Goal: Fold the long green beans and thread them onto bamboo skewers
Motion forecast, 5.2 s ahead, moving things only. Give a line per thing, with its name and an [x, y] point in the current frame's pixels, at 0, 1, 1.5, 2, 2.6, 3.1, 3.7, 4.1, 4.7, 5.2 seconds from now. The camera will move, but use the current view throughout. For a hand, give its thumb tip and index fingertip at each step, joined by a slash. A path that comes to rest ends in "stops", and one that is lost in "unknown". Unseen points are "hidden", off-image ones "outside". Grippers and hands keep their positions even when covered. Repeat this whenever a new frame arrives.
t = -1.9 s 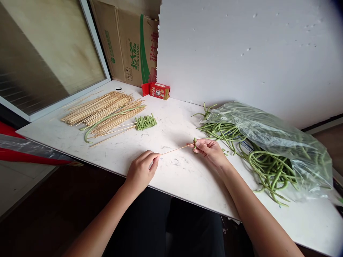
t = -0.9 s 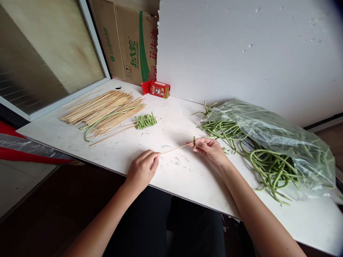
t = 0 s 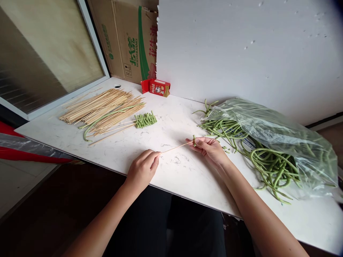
short green bean piece: [194, 141] [194, 141] [194, 142] [193, 142] [193, 142] [190, 144] [183, 148] [183, 146] stops
right hand: [195, 140]/[193, 142] [196, 140]/[193, 143] [196, 141]/[193, 143] [196, 141]/[193, 143] [195, 142]/[192, 143] [191, 143]/[188, 145] [184, 147]/[182, 150] [189, 143]/[182, 145] [185, 148]/[183, 149] [184, 147]/[183, 148]

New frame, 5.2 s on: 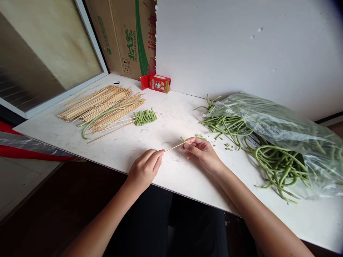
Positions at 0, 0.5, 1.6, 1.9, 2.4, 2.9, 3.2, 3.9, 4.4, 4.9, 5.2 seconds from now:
short green bean piece: [184, 141] [185, 140] [199, 130] [199, 130] [197, 131] [196, 132] [195, 132] [194, 133] [198, 132] stops
right hand: [185, 145]/[184, 146] [187, 143]/[186, 144] [200, 134]/[196, 134] [199, 133]/[196, 133] [200, 133]/[196, 133] [199, 134]/[196, 133] [198, 135]/[195, 134] [197, 136]/[195, 135] [201, 134]/[198, 135] [202, 136]/[200, 139] [201, 136]/[200, 140]

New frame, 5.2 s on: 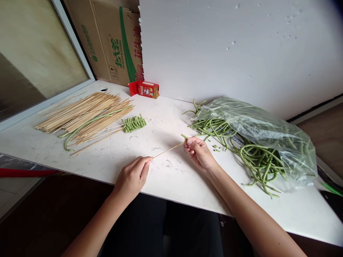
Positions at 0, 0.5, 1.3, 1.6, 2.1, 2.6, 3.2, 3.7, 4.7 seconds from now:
short green bean piece: [185, 138] [185, 138] [185, 139] [184, 139] [174, 147] [173, 146] [171, 148] stops
right hand: [188, 140]/[188, 144] [187, 140]/[187, 144] [186, 142]/[187, 145] [186, 141]/[187, 145] [176, 150]/[177, 151] [175, 152]/[175, 150] [172, 155]/[172, 152] [172, 157]/[171, 147] [174, 148]/[172, 149]

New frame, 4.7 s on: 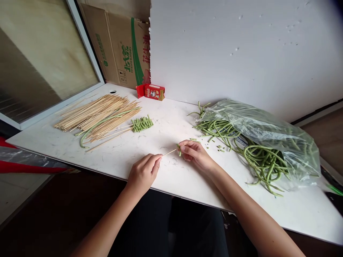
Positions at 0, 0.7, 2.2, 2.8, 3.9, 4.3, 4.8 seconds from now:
short green bean piece: [179, 149] [179, 151] [172, 150] stops
short green bean piece: hidden hidden hidden [197, 149] [193, 137] stops
right hand: [181, 147]/[179, 148] [179, 150]/[179, 150] [198, 140]/[199, 139] [198, 150]/[197, 151] [196, 137]/[192, 139] [195, 138]/[190, 140] [194, 139]/[191, 141]

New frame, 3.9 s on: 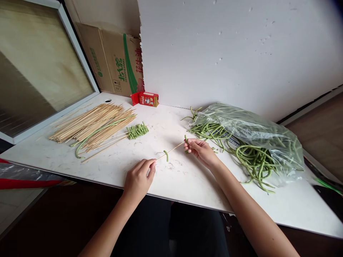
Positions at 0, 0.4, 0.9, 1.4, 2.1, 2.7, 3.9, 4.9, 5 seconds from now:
bamboo skewer: [170, 151] [170, 152] [170, 152] [169, 153] [169, 153] [170, 154] [168, 157] [170, 151] [170, 150]
short green bean piece: [186, 141] [185, 142] [185, 142] [184, 143] [183, 144] [184, 144] [173, 153] [169, 152] [169, 152]
right hand: [189, 141]/[186, 143] [188, 142]/[184, 144] [187, 143]/[185, 144] [186, 144]/[184, 145] [185, 145]/[184, 146] [185, 145]/[184, 146] [174, 154]/[173, 158] [190, 148]/[191, 149] [190, 151]/[191, 150]

